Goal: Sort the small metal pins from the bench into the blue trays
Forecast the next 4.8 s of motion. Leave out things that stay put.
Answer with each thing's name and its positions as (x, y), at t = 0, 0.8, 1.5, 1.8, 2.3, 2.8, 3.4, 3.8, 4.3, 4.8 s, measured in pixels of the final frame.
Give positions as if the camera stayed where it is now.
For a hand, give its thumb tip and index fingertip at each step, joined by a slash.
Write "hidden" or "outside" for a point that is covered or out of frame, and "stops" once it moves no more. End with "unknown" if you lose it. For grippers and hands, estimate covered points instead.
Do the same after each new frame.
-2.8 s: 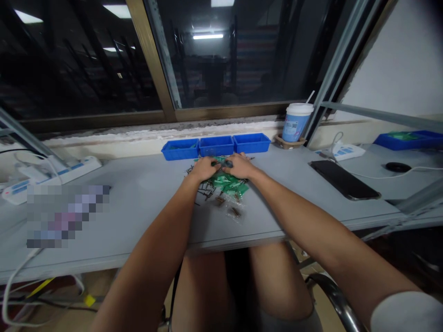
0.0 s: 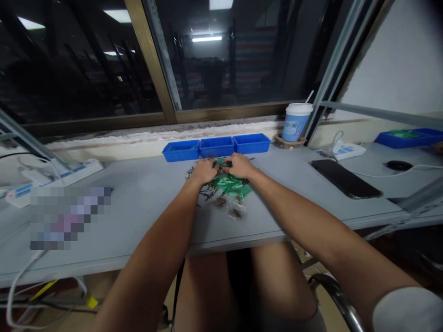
small clear bag of pins: (221, 167) (221, 155) (224, 150) (213, 144) hidden hidden hidden hidden hidden hidden
left hand: (218, 166)/(219, 165) (220, 157)/(220, 155) (220, 151)/(220, 149) (217, 148)/(214, 138) (216, 155)/(214, 147) (216, 163)/(220, 163) (216, 164)/(219, 158) (216, 167)/(220, 160) (218, 164)/(219, 154) (221, 158)/(222, 156)
right hand: (223, 170)/(223, 165) (224, 158)/(224, 157) (228, 149)/(230, 148) (230, 152)/(232, 150) (219, 169)/(224, 160) (220, 168)/(224, 161) (225, 163)/(224, 164) (223, 168)/(228, 167) (226, 155)/(229, 157) (226, 159)/(225, 157)

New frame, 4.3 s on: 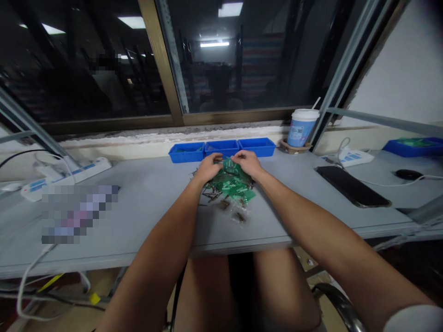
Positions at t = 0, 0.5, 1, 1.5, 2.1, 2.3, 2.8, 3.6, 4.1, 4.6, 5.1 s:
small green bag: (228, 163) (227, 163) (223, 159) (205, 155) (184, 151) (184, 151) (184, 151) (184, 151) hidden hidden hidden
small green bag: hidden hidden hidden (213, 168) (216, 167) (217, 167) (224, 160) (225, 154) (190, 146) (186, 150) (186, 150)
left hand: (222, 166)/(224, 156) (226, 161)/(227, 158) (218, 156)/(219, 154) (195, 151)/(188, 142) (219, 170)/(213, 168) (221, 174)/(214, 166) (226, 161)/(225, 157) (222, 156)/(221, 150) (192, 153)/(187, 144) unknown
right hand: (230, 157)/(233, 160) (230, 162)/(230, 159) (233, 156)/(233, 153) (235, 161)/(233, 159) (235, 170)/(236, 164) (236, 166)/(236, 161) (227, 168)/(224, 155) (231, 160)/(231, 155) (233, 163)/(231, 157) (232, 168)/(232, 162) (232, 173)/(233, 167)

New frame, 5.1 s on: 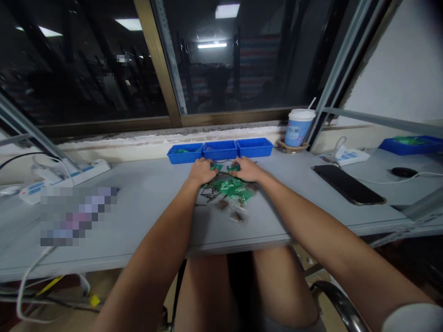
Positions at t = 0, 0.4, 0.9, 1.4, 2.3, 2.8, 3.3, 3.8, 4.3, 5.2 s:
small green bag: (234, 168) (236, 164) (230, 158) (227, 154) (183, 149) (184, 150) (184, 150) (184, 150) (184, 150) hidden
small green bag: (215, 168) (215, 168) (215, 168) (215, 168) (215, 168) (216, 169) (219, 163) (226, 159) (228, 155) (199, 152)
left hand: (217, 170)/(214, 165) (221, 166)/(221, 160) (225, 164)/(227, 155) (225, 159)/(223, 150) (199, 159)/(190, 147) (218, 165)/(209, 167) (220, 169)/(214, 163) (222, 162)/(224, 159) (222, 159)/(222, 154) unknown
right hand: (230, 173)/(231, 167) (230, 160)/(234, 158) (231, 161)/(233, 155) (228, 160)/(232, 152) (231, 167)/(231, 159) (232, 169)/(234, 166) (229, 165)/(229, 160) (234, 162)/(235, 160) (230, 159)/(233, 150) (229, 168)/(230, 156)

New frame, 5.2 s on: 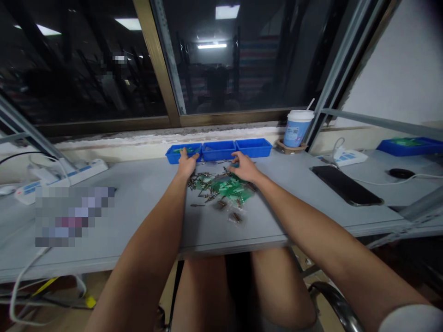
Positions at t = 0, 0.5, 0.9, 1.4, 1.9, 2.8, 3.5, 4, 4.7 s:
small green bag: (198, 153) (183, 151) (183, 151) (183, 151) (183, 151) hidden hidden hidden hidden
small green bag: hidden (235, 166) (234, 170) (229, 165) (229, 164) hidden (184, 149) stops
right hand: (228, 168)/(229, 157) (230, 170)/(232, 166) (235, 176)/(232, 168) (232, 170)/(228, 162) (229, 164)/(230, 161) (229, 160)/(232, 155) (233, 156)/(236, 159) (243, 159)/(239, 158) (236, 162)/(237, 160)

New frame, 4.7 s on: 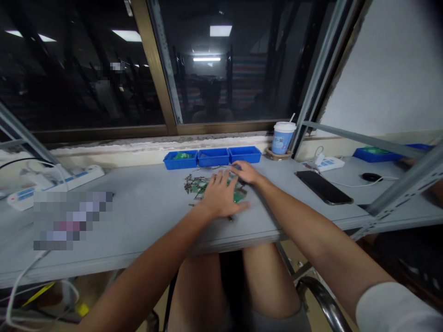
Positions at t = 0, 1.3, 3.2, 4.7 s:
small green bag: hidden (214, 172) hidden (184, 156)
pile of small metal pins: (202, 186) (211, 178) stops
left hand: (248, 203)/(236, 176) (224, 180)/(210, 168) unknown
right hand: (229, 168)/(230, 166) (219, 170)/(217, 166) (219, 172)/(221, 165) (216, 166)/(218, 166)

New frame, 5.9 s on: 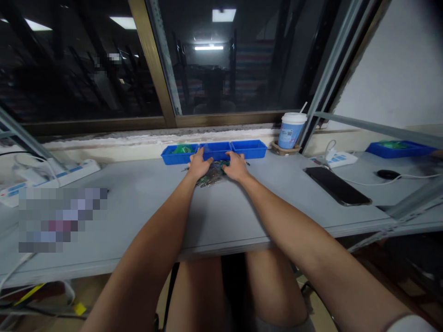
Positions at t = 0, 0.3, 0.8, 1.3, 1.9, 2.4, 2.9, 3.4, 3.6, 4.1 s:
small green bag: hidden (225, 167) (224, 170) (223, 166) (217, 161) (219, 157) (216, 155) (183, 143) (183, 147) (184, 149)
right hand: (224, 166)/(224, 155) (222, 168)/(224, 162) (223, 164)/(220, 160) (225, 152)/(226, 152) (224, 164)/(219, 158) (229, 159)/(222, 158) (220, 158)/(221, 150) (221, 162)/(221, 153) (222, 165)/(222, 158) (212, 175)/(216, 170)

